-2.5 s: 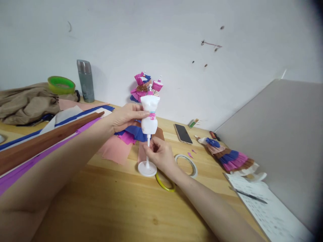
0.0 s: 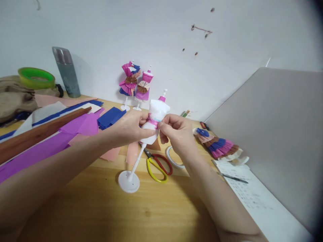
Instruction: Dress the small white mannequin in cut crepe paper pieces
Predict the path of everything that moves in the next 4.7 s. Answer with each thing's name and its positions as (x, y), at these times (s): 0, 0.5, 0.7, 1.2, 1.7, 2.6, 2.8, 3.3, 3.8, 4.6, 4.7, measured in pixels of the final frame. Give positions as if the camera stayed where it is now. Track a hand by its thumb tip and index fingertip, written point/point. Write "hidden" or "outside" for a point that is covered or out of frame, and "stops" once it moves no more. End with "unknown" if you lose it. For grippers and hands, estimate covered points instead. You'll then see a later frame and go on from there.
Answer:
small white mannequin on a stand: (154, 124) (154, 125) (154, 125) (152, 125) (153, 126) (137, 99) (134, 97) (140, 108) (137, 109) (130, 112) (132, 114)
brown crepe paper piece: (155, 145) (155, 145) (155, 145) (155, 145) (155, 145) (155, 145) (155, 145) (156, 129) (151, 135) (156, 129) (158, 129)
right hand: (158, 124)/(163, 131) (158, 126)/(163, 131) (159, 127)/(164, 131) (157, 128)/(162, 129) (157, 129)/(164, 133) (147, 156)/(157, 160) (142, 147)/(146, 152) (157, 127)/(161, 129) (151, 134)/(148, 121) (162, 127)/(158, 117) (163, 123)/(159, 118)

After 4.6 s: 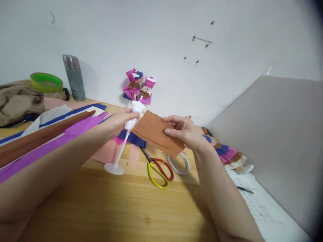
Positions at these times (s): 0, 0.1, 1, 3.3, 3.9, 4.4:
small white mannequin on a stand: (133, 116) (134, 118) (154, 112) (142, 132) stops
brown crepe paper piece: (158, 133) (160, 134) (160, 137) (130, 154) (137, 135) (135, 134)
left hand: (143, 113)/(142, 115) (145, 109)/(146, 115) (161, 129)/(159, 123) (124, 132)/(116, 136) (122, 116)/(119, 117) (123, 118)/(116, 118)
right hand: (164, 131)/(159, 121) (164, 128)/(161, 123) (165, 131)/(164, 129) (161, 145)/(162, 150) (175, 125)/(173, 130) (171, 126)/(168, 128)

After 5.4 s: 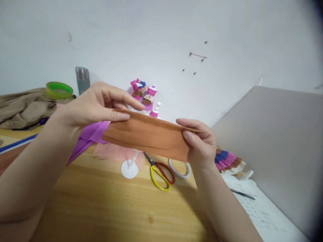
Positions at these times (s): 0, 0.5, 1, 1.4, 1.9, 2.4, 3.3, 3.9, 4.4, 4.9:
small white mannequin on a stand: (153, 116) (153, 116) (153, 116) (153, 116) (153, 116) (150, 129) (145, 131) (153, 127) stops
brown crepe paper piece: (146, 134) (160, 132) (171, 181) (152, 171) (145, 164) (156, 148) (156, 148) (156, 148) (156, 148) (149, 156)
pile of blue, pink and peach crepe paper pieces: (116, 151) (116, 151) (116, 151) (116, 151) (116, 151) (129, 130) hidden (118, 124) (111, 123) (107, 123)
left hand: (131, 117)/(138, 109) (143, 114)/(146, 110) (124, 90)/(127, 91) (131, 97)/(132, 100) (125, 98)/(127, 101) (132, 135)/(131, 138) unknown
right hand: (180, 130)/(178, 124) (198, 124)/(196, 121) (179, 144)/(177, 147) (159, 150)/(159, 154) (148, 155)/(143, 150) (138, 149)/(141, 159) (134, 151)/(138, 160) (138, 150)/(138, 154) (139, 156)/(137, 155) (152, 150)/(147, 148)

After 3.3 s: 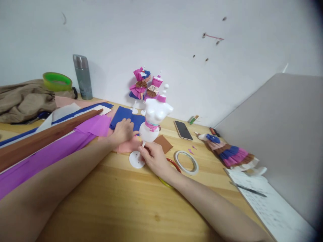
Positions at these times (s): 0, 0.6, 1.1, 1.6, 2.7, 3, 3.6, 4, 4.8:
small white mannequin on a stand: (152, 125) (161, 121) (159, 123) stops
brown crepe paper piece: (163, 145) (163, 145) (163, 145) (154, 151) (176, 161) (168, 155) (156, 150) (165, 161) (241, 180)
pile of blue, pink and peach crepe paper pieces: hidden (120, 118) (113, 116) (109, 116) stops
narrow peach crepe paper strip: (145, 157) (145, 157) (145, 157) (145, 157) (139, 131) (138, 129) (138, 129) hidden hidden
right hand: (139, 147)/(143, 156) (142, 145)/(143, 150) (144, 151)/(142, 150) (157, 145)/(152, 143) (176, 152)/(173, 154) (167, 149)/(168, 147) (167, 140)/(165, 142) (175, 141)/(174, 144) unknown

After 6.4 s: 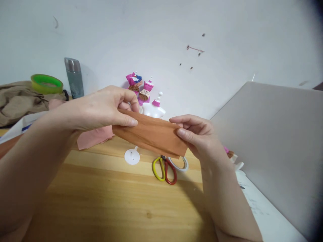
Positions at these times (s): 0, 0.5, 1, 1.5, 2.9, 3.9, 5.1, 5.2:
brown crepe paper piece: (151, 134) (135, 166) (165, 121) (149, 146) (148, 129) (141, 125) (148, 121) (147, 118)
left hand: (135, 122)/(137, 117) (148, 166)/(145, 157) (165, 125)/(161, 115) (144, 130)/(144, 129) (123, 114)/(129, 109) (120, 111)/(121, 107) (137, 108)/(136, 104) (136, 105)/(135, 101)
right hand: (175, 130)/(171, 122) (160, 154)/(163, 150) (165, 148)/(161, 133) (158, 145)/(162, 148) (176, 130)/(182, 127) (174, 132)/(167, 134) (161, 125)/(163, 116) (162, 124)/(164, 122)

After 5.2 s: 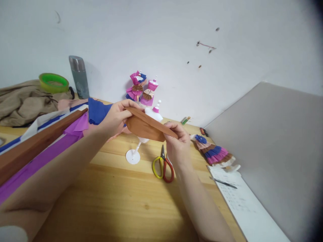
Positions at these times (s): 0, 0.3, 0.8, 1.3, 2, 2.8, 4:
small white mannequin on a stand: (152, 116) (157, 120) (159, 121) (159, 121) (158, 125) (156, 131) (160, 135)
brown crepe paper piece: (149, 126) (152, 128) (152, 133) (154, 132) (155, 135) stops
left hand: (139, 114)/(138, 110) (142, 116)/(140, 113) (144, 132)/(142, 126) (141, 129)/(141, 126) (142, 134)/(141, 132) (144, 130)/(141, 129) (153, 132)/(154, 132)
right hand: (163, 132)/(165, 129) (167, 130)/(168, 129) (169, 129)/(171, 126) (168, 129)/(171, 128) (174, 136)/(172, 133) (176, 132)/(171, 131) (163, 127)/(166, 126)

